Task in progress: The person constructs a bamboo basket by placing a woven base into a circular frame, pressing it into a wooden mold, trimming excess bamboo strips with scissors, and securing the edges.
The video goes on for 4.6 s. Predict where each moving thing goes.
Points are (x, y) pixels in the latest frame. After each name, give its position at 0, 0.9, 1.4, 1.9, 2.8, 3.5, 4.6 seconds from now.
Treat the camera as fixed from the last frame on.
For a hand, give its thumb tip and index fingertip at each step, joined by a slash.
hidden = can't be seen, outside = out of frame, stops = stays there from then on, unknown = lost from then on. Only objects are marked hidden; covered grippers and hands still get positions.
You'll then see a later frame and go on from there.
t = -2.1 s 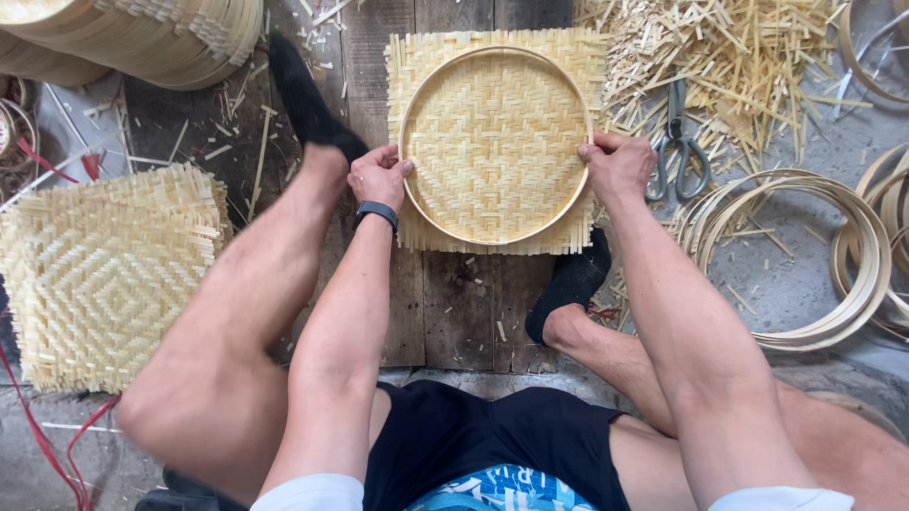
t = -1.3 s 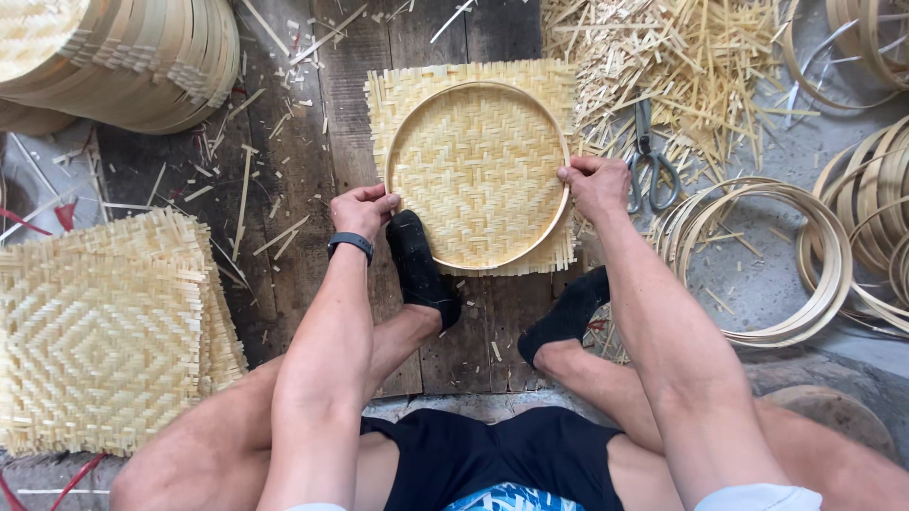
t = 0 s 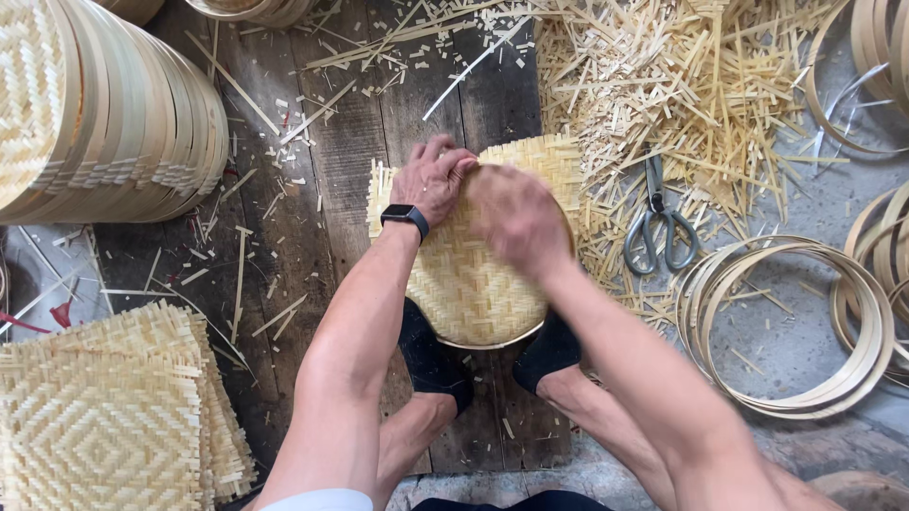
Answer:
thin bamboo hoop: (480, 255) (477, 258) (476, 268) (490, 272) (493, 259) (483, 234) (495, 265)
woven bamboo mat: (477, 250) (476, 258) (478, 266) (494, 268) (499, 251) (485, 229) (499, 262)
left hand: (475, 160)/(471, 160) (470, 156)/(463, 170) (458, 157)/(453, 165) (418, 192)/(422, 216) (415, 192)/(407, 195) (385, 262)/(364, 256) (399, 259)/(401, 250)
right hand: (471, 219)/(478, 184) (539, 171)/(540, 217) (466, 159)/(489, 152) (456, 171)/(480, 167) (450, 354)/(434, 322) (632, 225)/(640, 188) (578, 249)/(581, 224)

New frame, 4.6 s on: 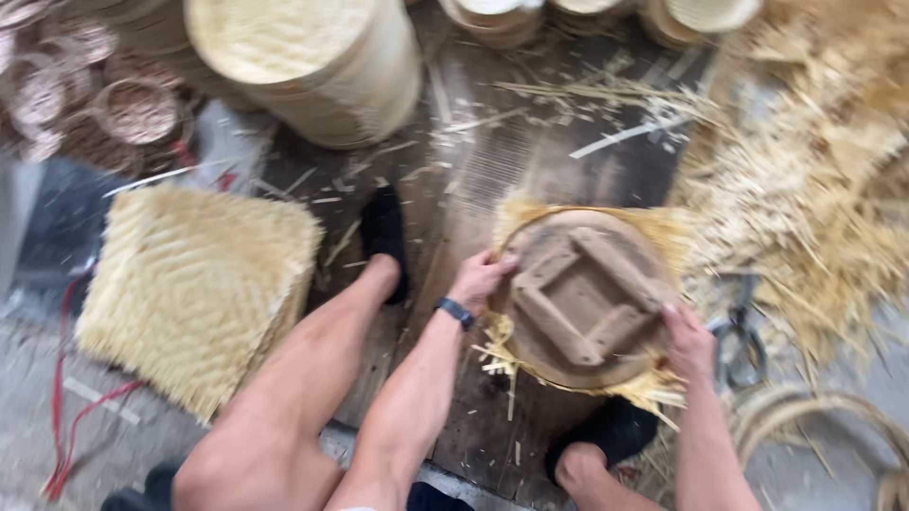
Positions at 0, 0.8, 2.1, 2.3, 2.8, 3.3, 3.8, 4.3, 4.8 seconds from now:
thin bamboo hoop: (587, 299) (587, 312) (575, 324) (561, 315) (573, 315) (571, 311) (570, 312) (569, 318) (557, 317)
woven bamboo mat: (587, 302) (586, 314) (575, 324) (560, 317) (576, 319) (575, 315) (574, 316) (572, 321) (557, 317)
round wooden mold: (587, 298) (586, 311) (576, 325) (563, 314) (572, 313) (570, 310) (570, 312) (569, 318) (557, 316)
large metal scissors: (740, 329) (740, 329) (740, 329) (740, 329) (743, 350) (713, 341) (683, 332) (679, 336) (667, 336)
left hand: (515, 255)/(516, 251) (548, 327)/(540, 283) (623, 297)/(615, 241) (608, 307)/(539, 263) (612, 358)/(605, 289) (597, 371)/(617, 302) (589, 377)/(619, 312) (565, 378)/(616, 329) (606, 345)/(562, 289)
right hand: (665, 321)/(674, 302) (602, 320)/(619, 273) (657, 342)/(660, 348) (680, 355)/(724, 356) (708, 378)/(742, 379) unknown

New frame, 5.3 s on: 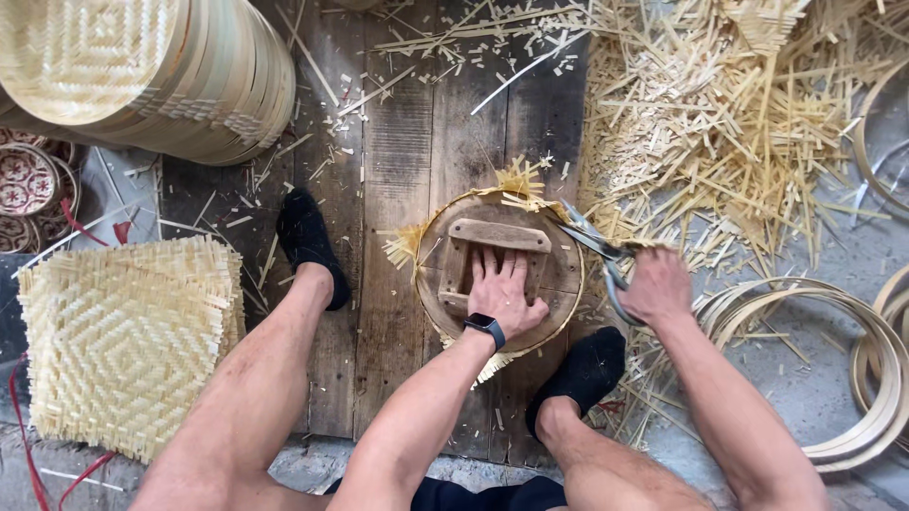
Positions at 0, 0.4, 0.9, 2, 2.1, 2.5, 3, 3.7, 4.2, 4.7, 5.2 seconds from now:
large metal scissors: (608, 254) (612, 258) (606, 255) (579, 241) (584, 242) (587, 238) (600, 262) (620, 259) (612, 250) stops
left hand: (541, 304)/(519, 247) (527, 321)/(523, 258) (509, 335)/(529, 276) (544, 314)/(526, 240) (539, 318)/(528, 243) (530, 324)/(540, 251) (569, 271)/(501, 238) (564, 289)/(512, 239) (550, 314)/(522, 249) (531, 333)/(527, 264) (506, 343)/(530, 277)
right hand: (612, 269)/(643, 258) (624, 264)/(645, 261) (611, 272)/(637, 259) (601, 261)/(622, 268) (614, 260)/(626, 265) (600, 259)/(622, 250) (600, 284)/(634, 276) (625, 270)/(646, 272) (629, 258)/(641, 265) (630, 252)/(641, 257) (630, 257)/(646, 266)

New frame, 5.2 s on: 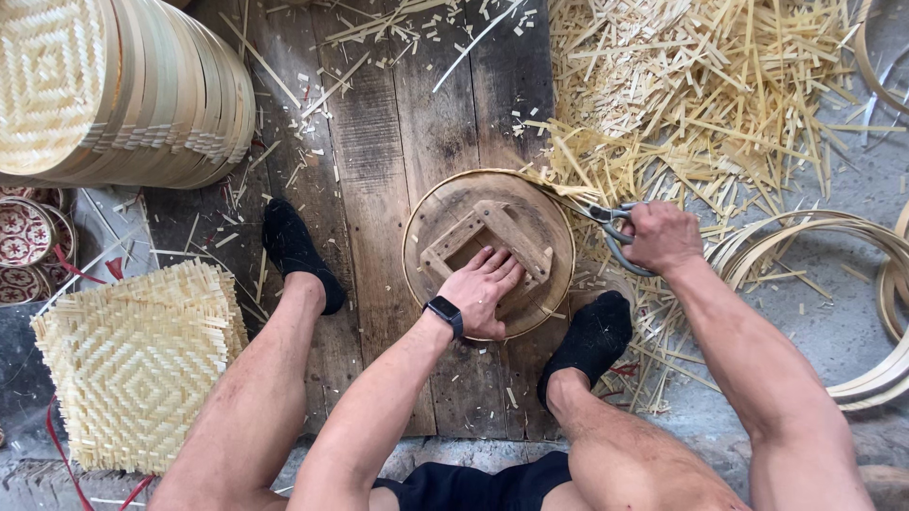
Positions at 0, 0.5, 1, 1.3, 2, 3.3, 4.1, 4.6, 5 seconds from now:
large metal scissors: (601, 217) (602, 213) (588, 208) (580, 202) (668, 216) (659, 207) stops
left hand: (501, 329)/(517, 258) (506, 310)/(502, 250) (540, 277)/(502, 230) (536, 284)/(503, 235) (532, 299)/(512, 245) (547, 192)/(532, 183) (436, 195)/(428, 197) (419, 228)/(410, 237) (410, 254)/(409, 258)
right hand: (623, 222)/(640, 229) (622, 227)/(648, 229) (617, 222)/(633, 227) (591, 223)/(623, 203) (649, 239)/(679, 245) (569, 257)/(578, 253) (561, 272)/(569, 272) (564, 273)/(570, 272) (567, 260)/(574, 256)

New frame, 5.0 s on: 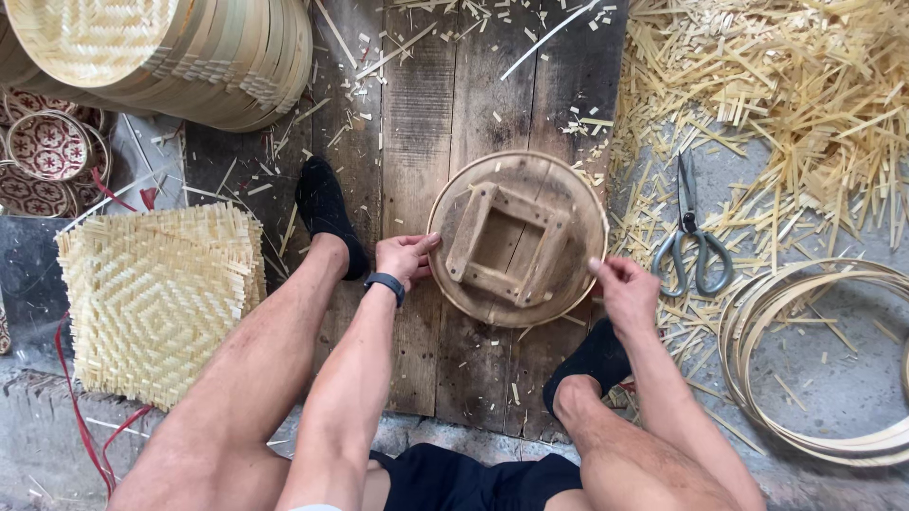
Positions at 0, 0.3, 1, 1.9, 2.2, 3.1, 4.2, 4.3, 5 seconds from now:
thin bamboo hoop: (516, 238) (521, 218) (532, 217) (486, 175) (497, 177) (553, 171) outside outside (122, 1)
woven bamboo mat: hidden hidden hidden (495, 182) (505, 179) (554, 173) outside outside (87, 31)
round wooden mold: (513, 241) (523, 221) (532, 221) (635, 306) (623, 273) (573, 294) (497, 249) stops
square woven bamboo mat: (153, 309) (153, 309) (153, 309) (153, 309) (153, 309) (153, 309) (153, 309) (153, 309) (186, 309)
left hand: (434, 235)/(431, 239) (474, 289)/(467, 290) (435, 239)/(442, 243) (429, 195)/(420, 173) (384, 131)/(386, 165) (549, 283)/(563, 254) (162, 65)/(162, 44) (164, 65)/(164, 48) (291, 309)/(230, 299)
right hand: (594, 265)/(600, 262) (592, 264)/(597, 259) (606, 252)/(621, 244) (698, 286)/(651, 238) (635, 253)/(585, 243) (637, 294)/(627, 297) (633, 292)/(631, 297) (633, 292)/(632, 298) (635, 268)/(628, 293)

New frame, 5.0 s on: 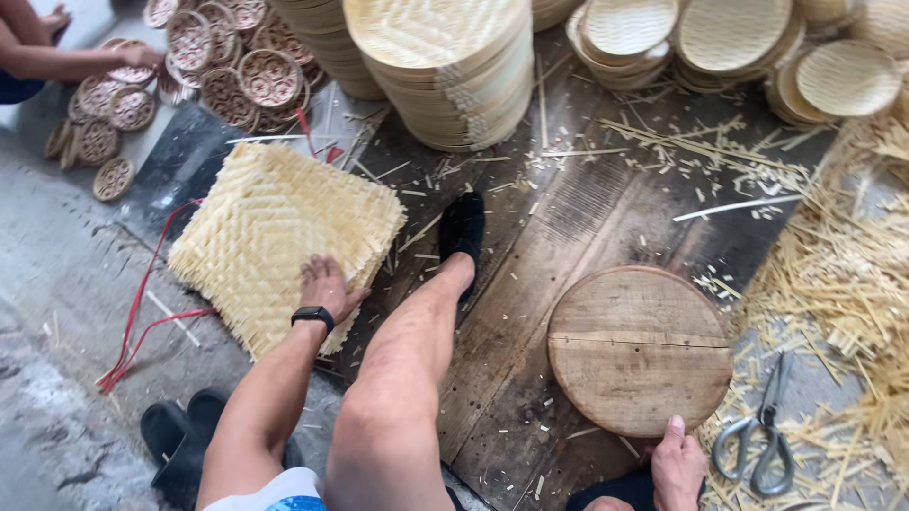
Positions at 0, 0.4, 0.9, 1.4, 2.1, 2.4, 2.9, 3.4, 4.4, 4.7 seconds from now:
square woven bamboo mat: (284, 241) (287, 252) (294, 255) (289, 257) (501, 232) (636, 336) (602, 322) stops
left hand: (364, 290)/(324, 254) (339, 318)/(334, 309) (330, 330)/(326, 310) (332, 339)/(328, 319) (480, 295)/(473, 308) (571, 419)/(578, 409) (532, 285)/(517, 268) (524, 293)/(511, 283) (528, 291)/(526, 275) (522, 294)/(518, 280)
right hand: (673, 418)/(654, 438) (639, 403)/(623, 407) (650, 404)/(632, 405) (662, 403)/(646, 402) (681, 403)/(659, 398) (704, 394)/(690, 376) (662, 379)/(666, 373) (629, 364)/(681, 341) (584, 365)/(608, 327) (591, 367)/(615, 329)

